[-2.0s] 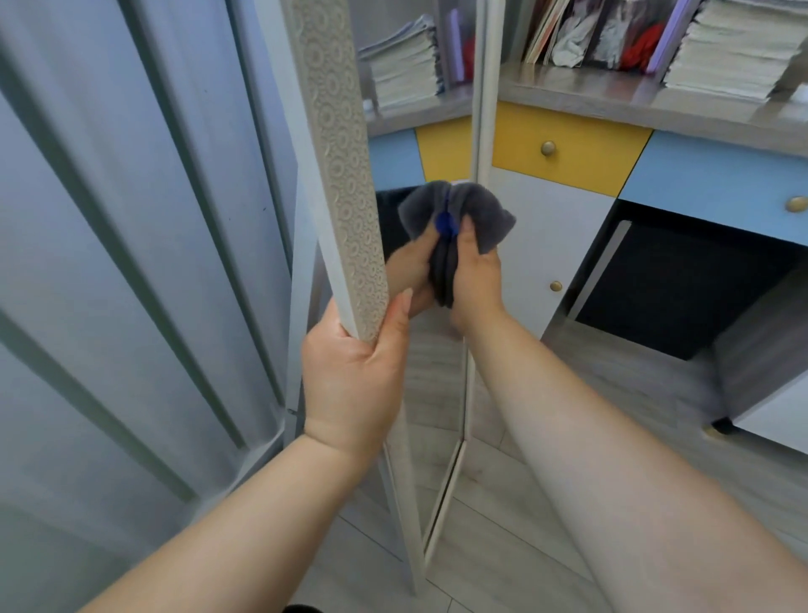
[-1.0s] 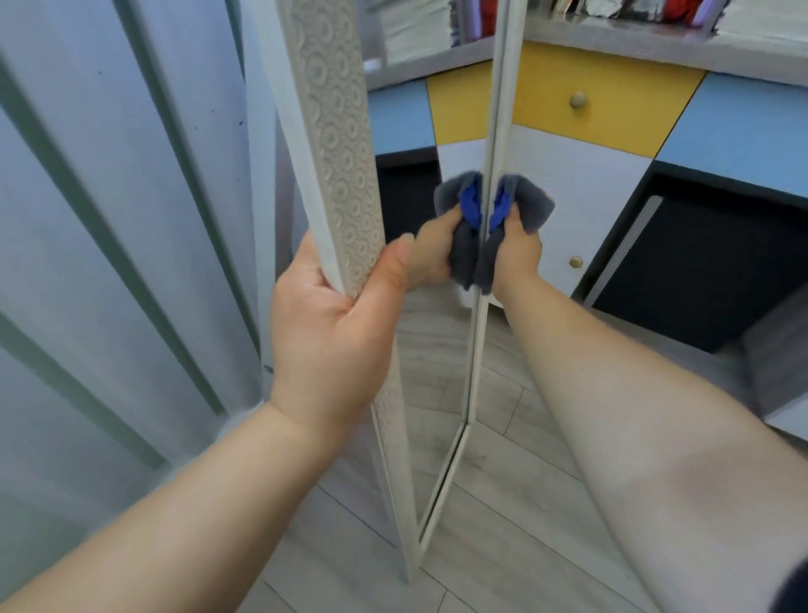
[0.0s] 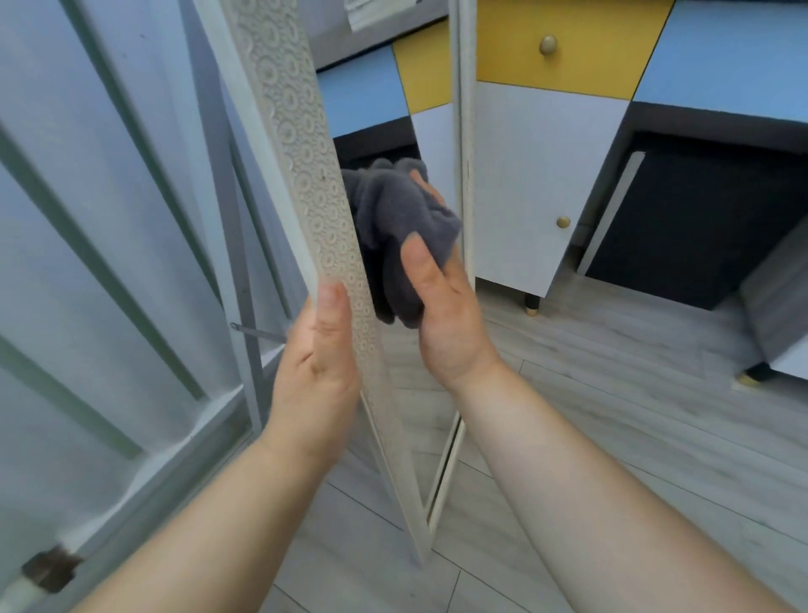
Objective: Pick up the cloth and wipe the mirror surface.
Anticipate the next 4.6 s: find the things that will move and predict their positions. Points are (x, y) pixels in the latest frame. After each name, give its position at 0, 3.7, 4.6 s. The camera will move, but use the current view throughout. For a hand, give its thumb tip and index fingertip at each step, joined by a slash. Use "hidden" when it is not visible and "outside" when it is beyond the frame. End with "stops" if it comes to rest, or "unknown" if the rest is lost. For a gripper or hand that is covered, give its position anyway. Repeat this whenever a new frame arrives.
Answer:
gray cleaning cloth: (407, 230) (412, 127) (428, 353)
white-framed standing mirror: (385, 215) (385, 229) (397, 245)
left hand: (335, 275)/(379, 255) (387, 298)/(385, 275) (346, 288)/(347, 341)
right hand: (386, 227)/(402, 193) (390, 179)/(410, 128) (413, 379)/(423, 337)

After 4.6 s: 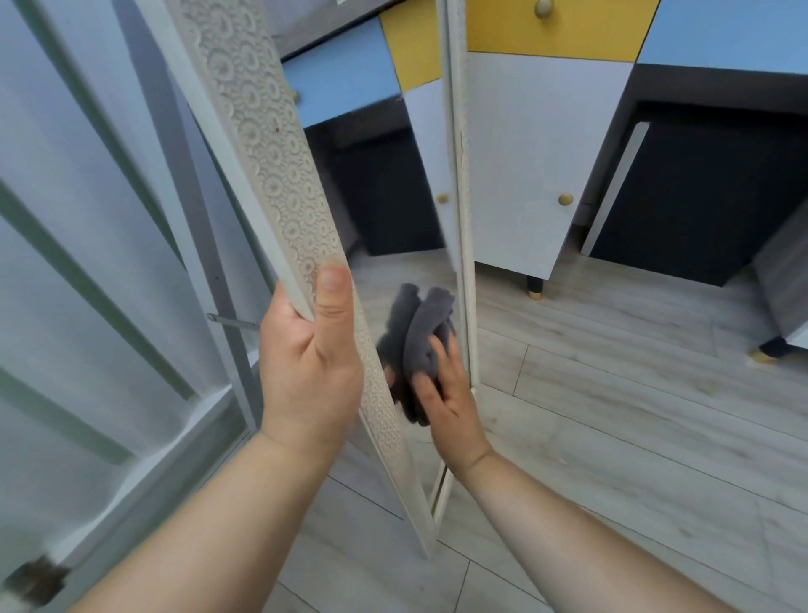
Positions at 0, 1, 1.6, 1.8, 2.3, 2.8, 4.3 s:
gray cleaning cloth: (425, 339) (392, 280) (399, 350) (393, 405) (412, 303) (429, 275) (469, 344)
white-framed standing mirror: (379, 215) (383, 226) (379, 258) (391, 275) (389, 246) (375, 256) (393, 329)
left hand: (323, 266)/(328, 326) (350, 256)/(366, 286) (346, 363)/(327, 362) (343, 369)/(335, 366) (400, 357)/(401, 328) (396, 357)/(421, 356) (412, 411)/(401, 439)
right hand: (410, 367)/(419, 322) (386, 347)/(393, 289) (403, 355)/(396, 314) (401, 428)/(395, 383) (413, 323)/(418, 284) (427, 293)/(439, 262) (463, 351)/(466, 337)

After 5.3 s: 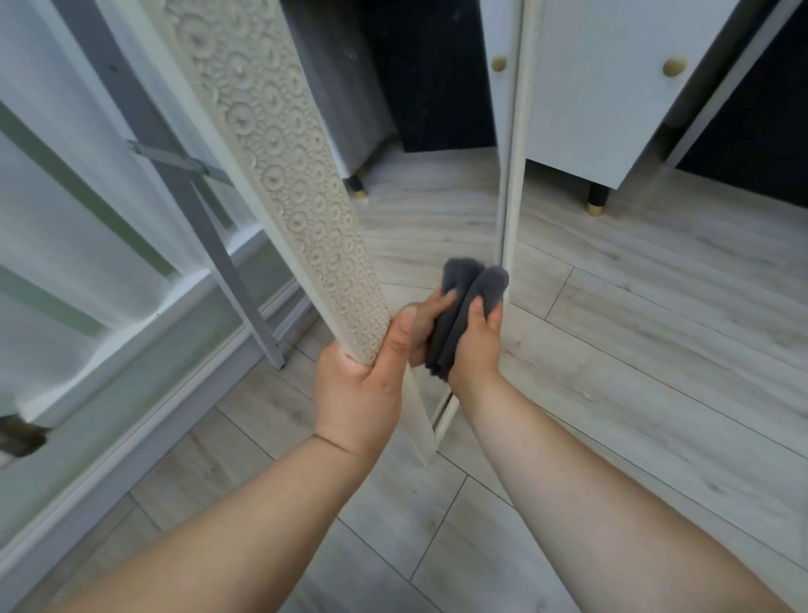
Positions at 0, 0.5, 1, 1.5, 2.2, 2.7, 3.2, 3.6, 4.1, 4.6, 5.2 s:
gray cleaning cloth: (477, 301) (456, 304) (440, 252) (440, 412) (431, 423) (433, 439) (477, 358) (467, 370) (492, 327) (492, 337) (505, 289)
white-framed standing mirror: (398, 177) (402, 167) (399, 155) (401, 191) (410, 224) (419, 229) (413, 238) (413, 252) (415, 245) (412, 243) (410, 239)
left hand: (411, 307)/(412, 324) (419, 303)/(435, 336) (408, 302)/(424, 288) (398, 321)/(391, 364) (406, 320)/(377, 374) (419, 377)/(412, 404) (417, 383)/(417, 373) (414, 386)/(416, 397) (427, 379)/(410, 382) (421, 381)/(415, 390) (416, 381)/(400, 399)
right hand: (477, 293)/(485, 280) (438, 326)/(461, 289) (423, 279)/(449, 223) (436, 402)/(432, 377) (433, 421)/(444, 404) (436, 425)/(452, 418) (479, 333)/(471, 334) (447, 387)/(460, 364) (488, 307)/(479, 318) (487, 325)/(482, 327) (517, 258)/(482, 297)

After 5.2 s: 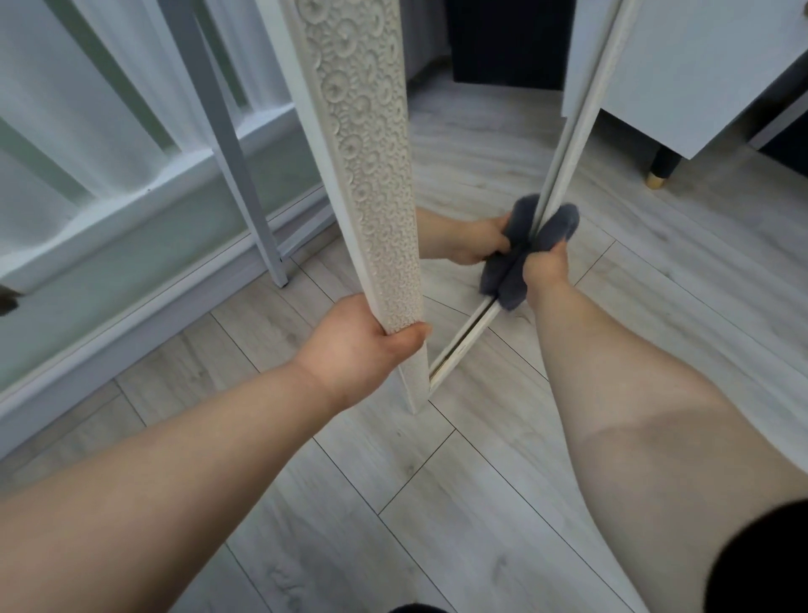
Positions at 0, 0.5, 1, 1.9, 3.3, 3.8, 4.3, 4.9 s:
gray cleaning cloth: (540, 246) (489, 316) (434, 389) (545, 238) hidden hidden hidden hidden
white-framed standing mirror: (454, 152) (456, 160) (461, 128) hidden hidden hidden hidden hidden
left hand: (428, 321)/(406, 337) (426, 326)/(449, 309) (431, 326)/(420, 340) (601, 367)/(538, 387) unknown
right hand: (563, 213)/(511, 251) (496, 295)/(489, 303) (446, 347)/(434, 371) (571, 251)/(567, 212) unknown

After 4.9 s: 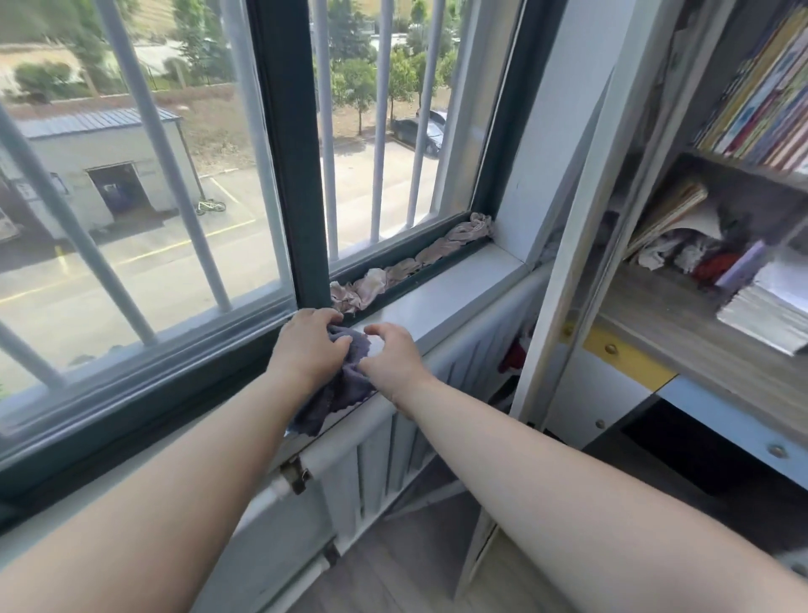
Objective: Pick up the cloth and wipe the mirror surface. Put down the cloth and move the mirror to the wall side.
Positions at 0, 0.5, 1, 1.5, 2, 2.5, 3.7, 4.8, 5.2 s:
gray cleaning cloth: (336, 379) (320, 340) (320, 340) (320, 340) (320, 340) (320, 340) hidden hidden hidden
white-framed standing mirror: (600, 259) (600, 259) (600, 259) (605, 266) (671, 255) outside outside outside outside
left hand: (345, 338)/(339, 317) (453, 301)/(479, 290) (598, 191)/(588, 182) (621, 224)/(621, 193) (743, 196)/(695, 155) outside (745, 217)/(688, 221) outside/(763, 250) outside
right hand: (366, 361)/(364, 337) (487, 345)/(456, 306) (661, 278)/(645, 264) (654, 215)/(639, 222) (794, 170)/(737, 166) outside outside outside outside

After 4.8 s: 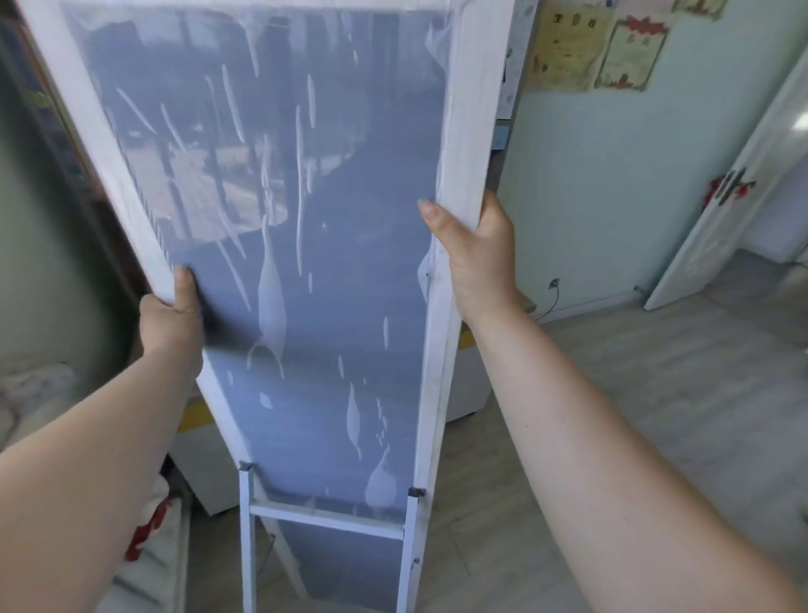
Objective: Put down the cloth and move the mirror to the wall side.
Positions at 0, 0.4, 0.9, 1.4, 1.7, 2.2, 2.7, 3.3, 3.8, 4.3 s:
white-framed standing mirror: (316, 284) (449, 277) (723, 262) outside outside outside outside outside outside (790, 139)
left hand: (180, 266)/(176, 299) (317, 246)/(297, 276) (556, 218)/(519, 253) (707, 192)/(688, 223) (751, 172)/(721, 205) (784, 148)/(759, 177) (785, 133)/(767, 155) (804, 110)/(771, 135) (771, 112)/(749, 130) (751, 115)/(729, 132)
right hand: (421, 203)/(441, 192) (595, 215)/(620, 212) outside outside outside outside outside outside outside outside

